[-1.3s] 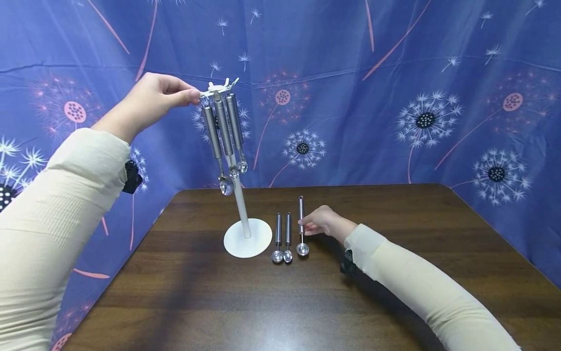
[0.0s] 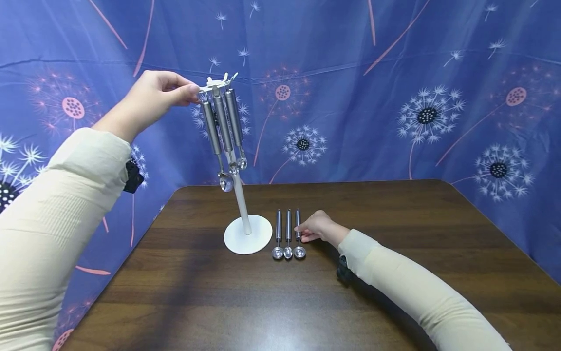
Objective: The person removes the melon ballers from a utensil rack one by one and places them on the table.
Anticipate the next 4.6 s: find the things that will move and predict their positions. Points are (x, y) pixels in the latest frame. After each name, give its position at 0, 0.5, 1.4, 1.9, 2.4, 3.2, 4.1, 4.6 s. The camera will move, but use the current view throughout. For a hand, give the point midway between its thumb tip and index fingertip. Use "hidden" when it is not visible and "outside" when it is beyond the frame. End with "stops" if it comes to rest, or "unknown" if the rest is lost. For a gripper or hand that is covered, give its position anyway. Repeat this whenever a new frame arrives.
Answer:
right hand: (303, 231) (310, 220) (301, 180) (295, 164) (276, 136) (251, 116) (244, 111) (252, 115)

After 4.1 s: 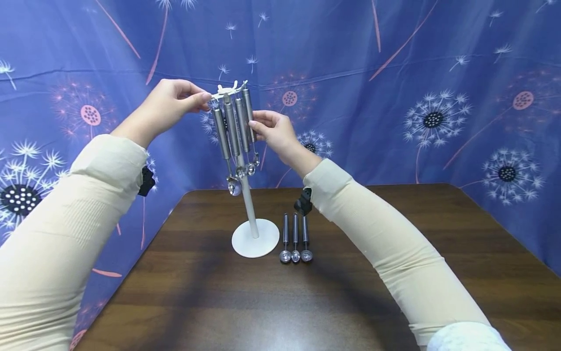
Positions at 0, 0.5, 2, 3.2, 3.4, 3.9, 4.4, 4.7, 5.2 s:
steel melon baller with oval scoop: (251, 125) (259, 128) (268, 157) (285, 171) (289, 173) (296, 182) (303, 193) (305, 199) (310, 209)
right hand: (253, 117) (261, 120) (271, 149) (288, 162) (292, 166) (300, 175) (307, 184) (310, 191) (316, 203)

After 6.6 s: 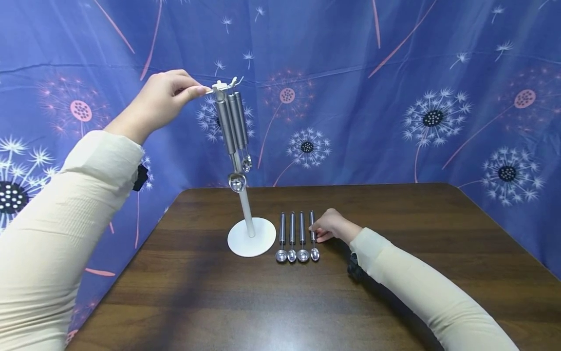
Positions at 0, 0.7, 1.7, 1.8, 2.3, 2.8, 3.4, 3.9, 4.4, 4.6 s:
right hand: (318, 230) (317, 232) (321, 205) (318, 201) (309, 188) (294, 169) (278, 143) (253, 130) (246, 123) (248, 120)

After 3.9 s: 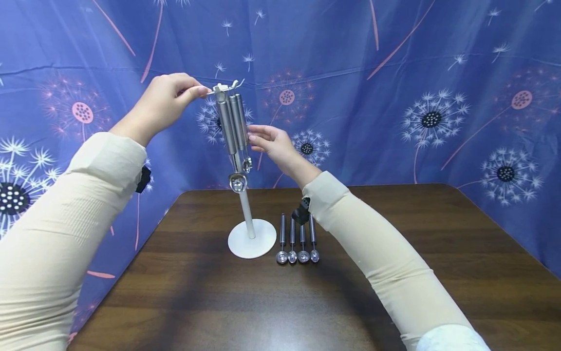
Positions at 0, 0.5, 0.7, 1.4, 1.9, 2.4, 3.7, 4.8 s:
steel melon baller with small round scoop: (244, 131) (243, 130) (246, 126) (261, 127) (272, 139) (280, 147) (296, 164) (316, 193)
right hand: (253, 131) (247, 124) (249, 121) (264, 122) (275, 136) (283, 142) (301, 159) (322, 187)

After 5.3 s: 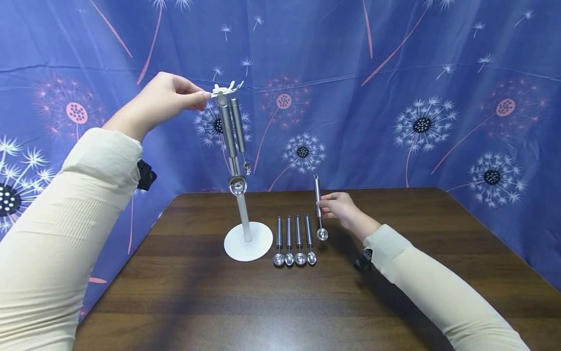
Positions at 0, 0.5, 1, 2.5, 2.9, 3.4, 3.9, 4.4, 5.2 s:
steel melon baller with small round scoop: (318, 208) (321, 226) (319, 237) stops
right hand: (324, 203) (326, 222) (325, 233) (327, 230) (325, 222) (313, 210) (300, 190) (286, 180) (265, 161)

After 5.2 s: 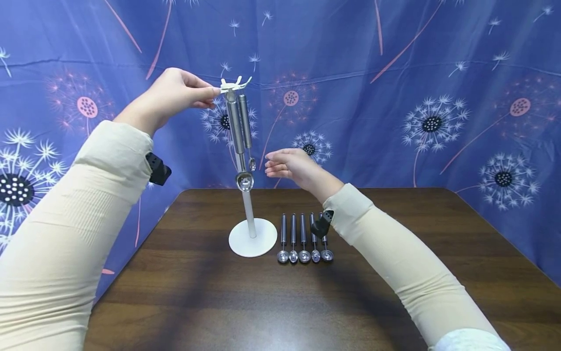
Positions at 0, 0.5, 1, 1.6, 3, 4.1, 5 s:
steel melon baller with small oval scoop: (247, 133) (247, 133) (247, 133) (256, 129) (302, 172) (332, 201) (336, 230)
right hand: (272, 158) (261, 141) (251, 136) (260, 132) (306, 171) (337, 199) (340, 228)

